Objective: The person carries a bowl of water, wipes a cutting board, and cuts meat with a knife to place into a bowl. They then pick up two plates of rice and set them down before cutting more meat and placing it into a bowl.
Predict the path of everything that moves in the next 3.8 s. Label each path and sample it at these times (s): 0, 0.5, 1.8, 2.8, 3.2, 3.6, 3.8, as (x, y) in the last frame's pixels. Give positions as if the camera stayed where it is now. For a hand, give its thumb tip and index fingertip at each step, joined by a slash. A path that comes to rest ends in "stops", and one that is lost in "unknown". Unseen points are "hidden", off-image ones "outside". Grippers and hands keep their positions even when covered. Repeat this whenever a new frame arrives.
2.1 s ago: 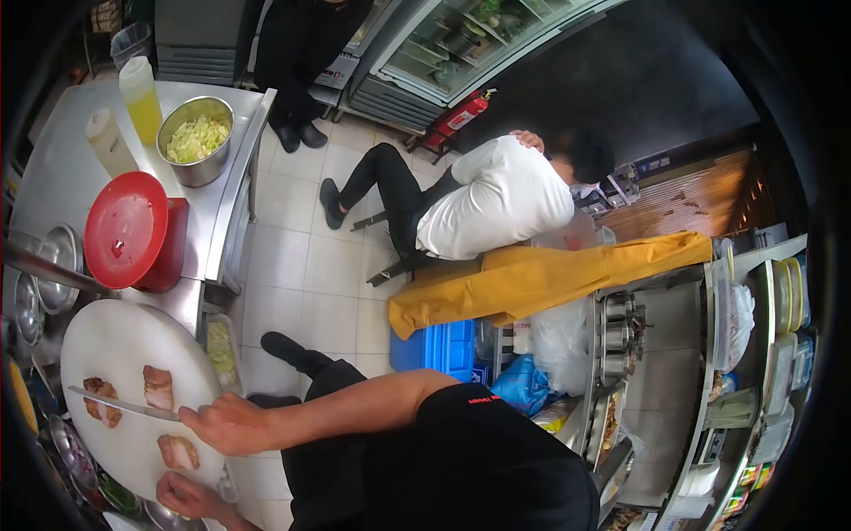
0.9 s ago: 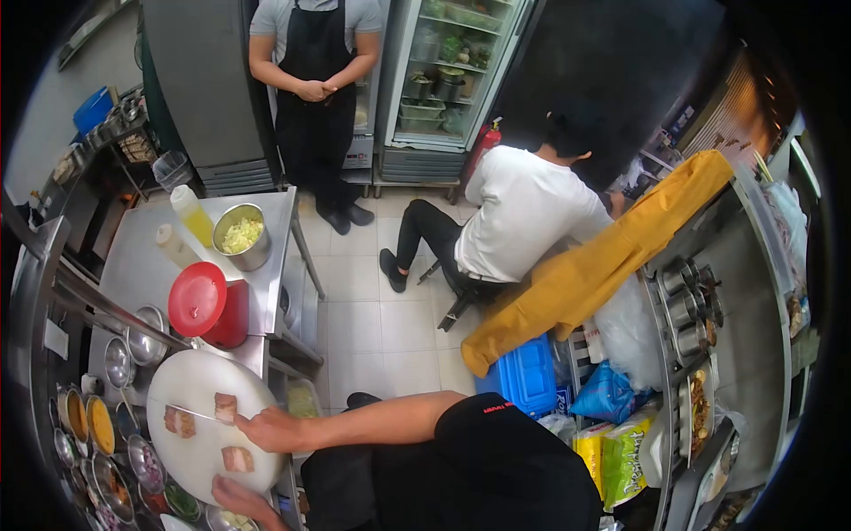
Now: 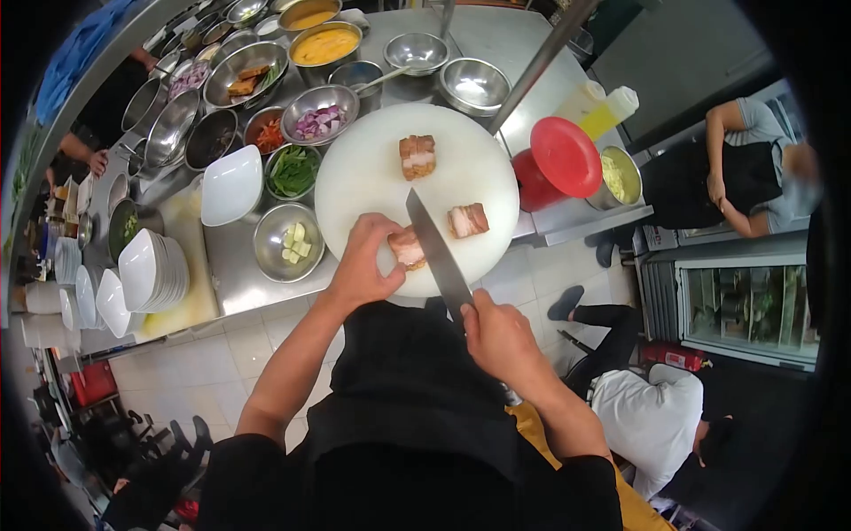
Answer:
large kitchen knife: (440, 262) (409, 234) (439, 241) (437, 227) (526, 248) (523, 258) (521, 256)
pork belly piece: (407, 247) (407, 246) (406, 241) (411, 241) (374, 202) (366, 194) (366, 194)
pork belly piece: (467, 220) (467, 220) (467, 220) (467, 220) (467, 220) (470, 219) (449, 227)
left hand: (396, 259)/(397, 228) (402, 258)/(402, 238) (404, 250)/(402, 219) (414, 254)/(414, 234) (402, 214)/(398, 196) (462, 231)/(500, 222) (454, 245)/(476, 217)
right hand: (470, 305)/(480, 308) (441, 288)/(448, 285) (469, 288)/(480, 289) (468, 288)/(474, 281) (535, 278)/(541, 277) (531, 279)/(535, 283) (528, 287)/(534, 289)

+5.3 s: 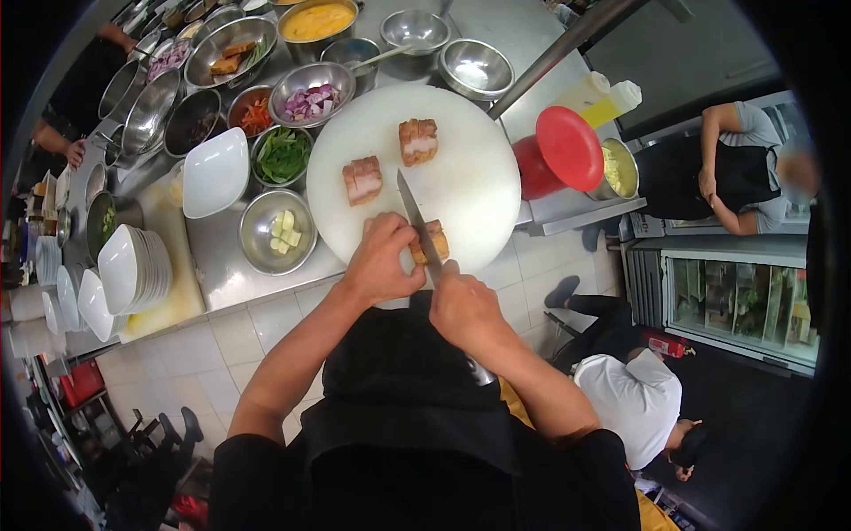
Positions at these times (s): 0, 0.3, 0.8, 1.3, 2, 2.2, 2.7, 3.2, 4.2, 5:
large kitchen knife: (423, 235) (459, 241) (456, 258) (464, 228) (480, 167) stops
pork belly piece: (362, 181) (362, 181) (362, 181) (362, 181) (362, 181) (362, 181) (355, 177) (421, 125) (207, 165) (215, 178)
pork belly piece: (428, 243) (427, 244) (430, 248) (432, 243) (429, 244) (412, 233) (366, 185) (425, 131) (209, 176) (215, 185)
pork belly piece: (418, 141) (418, 141) (418, 141) (418, 141) (418, 141) (418, 141) (418, 141) (418, 111) (206, 152) (215, 170)
left hand: (416, 263)/(415, 242) (423, 262)/(422, 229) (433, 256)/(431, 229) (441, 256)/(439, 219) (423, 270)/(418, 217) (407, 252)/(402, 202) (361, 204)/(345, 162) (420, 147)/(398, 100) (208, 186)/(211, 163) (210, 189)/(215, 171)
right hand: (446, 290)/(455, 284) (480, 295)/(492, 292) (481, 293)/(487, 289) (488, 281)/(495, 270) (445, 264)/(449, 232) (419, 248)/(426, 212) (372, 202)/(380, 159) (430, 152)/(444, 107) (203, 171)/(204, 165) (224, 162)/(242, 172)

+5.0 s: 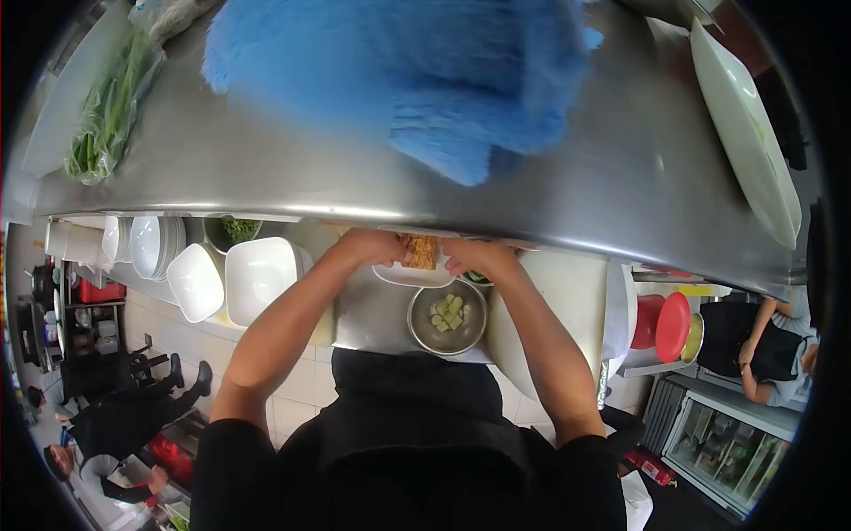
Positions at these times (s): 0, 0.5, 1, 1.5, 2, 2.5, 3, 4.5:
pork belly piece: (420, 251) (430, 245) (419, 247) (348, 377) (220, 485) (180, 513) (157, 514) (164, 506)
pork belly piece: (420, 260) (428, 261) (422, 265) (358, 392) (230, 491) (184, 513) (160, 514) (167, 507)
pork belly piece: (420, 240) (431, 229) (417, 229) (336, 361) (210, 480) (175, 513) (153, 515) (161, 504)
white square dish: (415, 263) (415, 263) (417, 246) (353, 369) (224, 480) (182, 510) (158, 513) (164, 506)
left hand: (408, 257)/(413, 235) (395, 262)/(388, 238) (354, 429)/(350, 424) (373, 475)/(381, 475) (359, 518)/(363, 514) (377, 519)/(381, 514) (302, 520)/(308, 515) (277, 498)/(282, 495)
right hand: (435, 240)/(439, 249) (456, 256)/(469, 251) (449, 257)/(455, 242) (399, 363)/(401, 341) (229, 475)/(224, 464) (176, 500)/(173, 496) (154, 504)/(152, 501) (239, 437)/(242, 430)

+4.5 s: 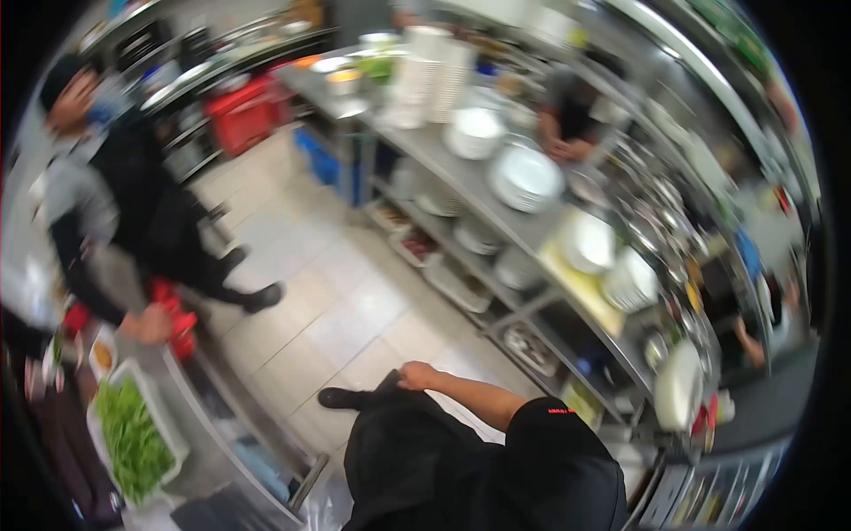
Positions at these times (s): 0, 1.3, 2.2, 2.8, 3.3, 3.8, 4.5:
brown fried meat pieces: (666, 265) (666, 265) hidden hidden hidden (686, 373) (686, 365)
left hand: (324, 482)/(327, 481) (691, 350)/(693, 341) (660, 281)/(662, 277) (663, 301)/(664, 299) unknown
right hand: (401, 383)/(408, 378) (621, 453)/(623, 451) (621, 444)/(618, 448) (596, 452)/(592, 457) unknown

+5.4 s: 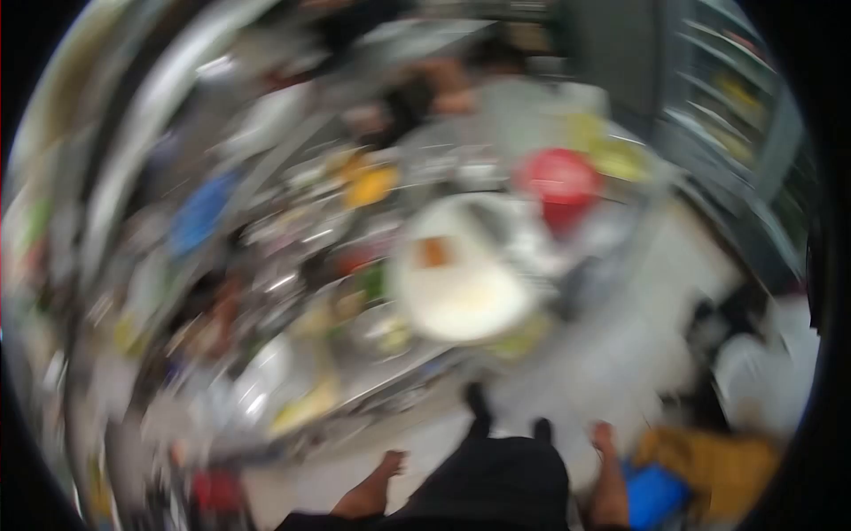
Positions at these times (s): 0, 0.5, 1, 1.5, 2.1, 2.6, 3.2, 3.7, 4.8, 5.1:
left hand: (406, 448)/(402, 451) (427, 526)/(426, 525) outside outside outside outside outside outside outside outside
right hand: (587, 426)/(589, 425) (575, 451)/(575, 450) (465, 447)/(467, 435) (386, 507)/(385, 501) (389, 496)/(388, 491) (341, 475)/(342, 473) (280, 504)/(283, 501) (235, 499)/(238, 499) (181, 514)/(183, 514) (177, 510)/(181, 511)

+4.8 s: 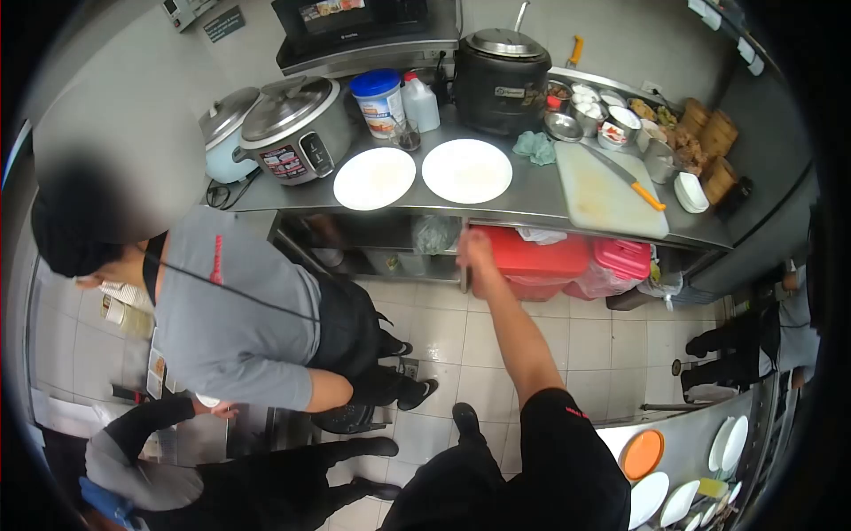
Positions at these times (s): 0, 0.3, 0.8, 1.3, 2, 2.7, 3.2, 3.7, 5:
large white plate of rice: (467, 171) (467, 171) (536, 243) (593, 291) hidden hidden hidden hidden hidden
white plate of rice: (375, 178) (375, 178) (377, 178) (394, 203) (561, 440) outside hidden hidden hidden
left hand: (343, 525)/(342, 525) (367, 511)/(364, 513) (374, 200)/(397, 210) (390, 222)/(402, 227) (501, 466)/(514, 456) outside unknown
right hand: (462, 228)/(462, 231) (475, 185)/(472, 193) (561, 278)/(556, 276) (602, 338)/(600, 332) outside unknown

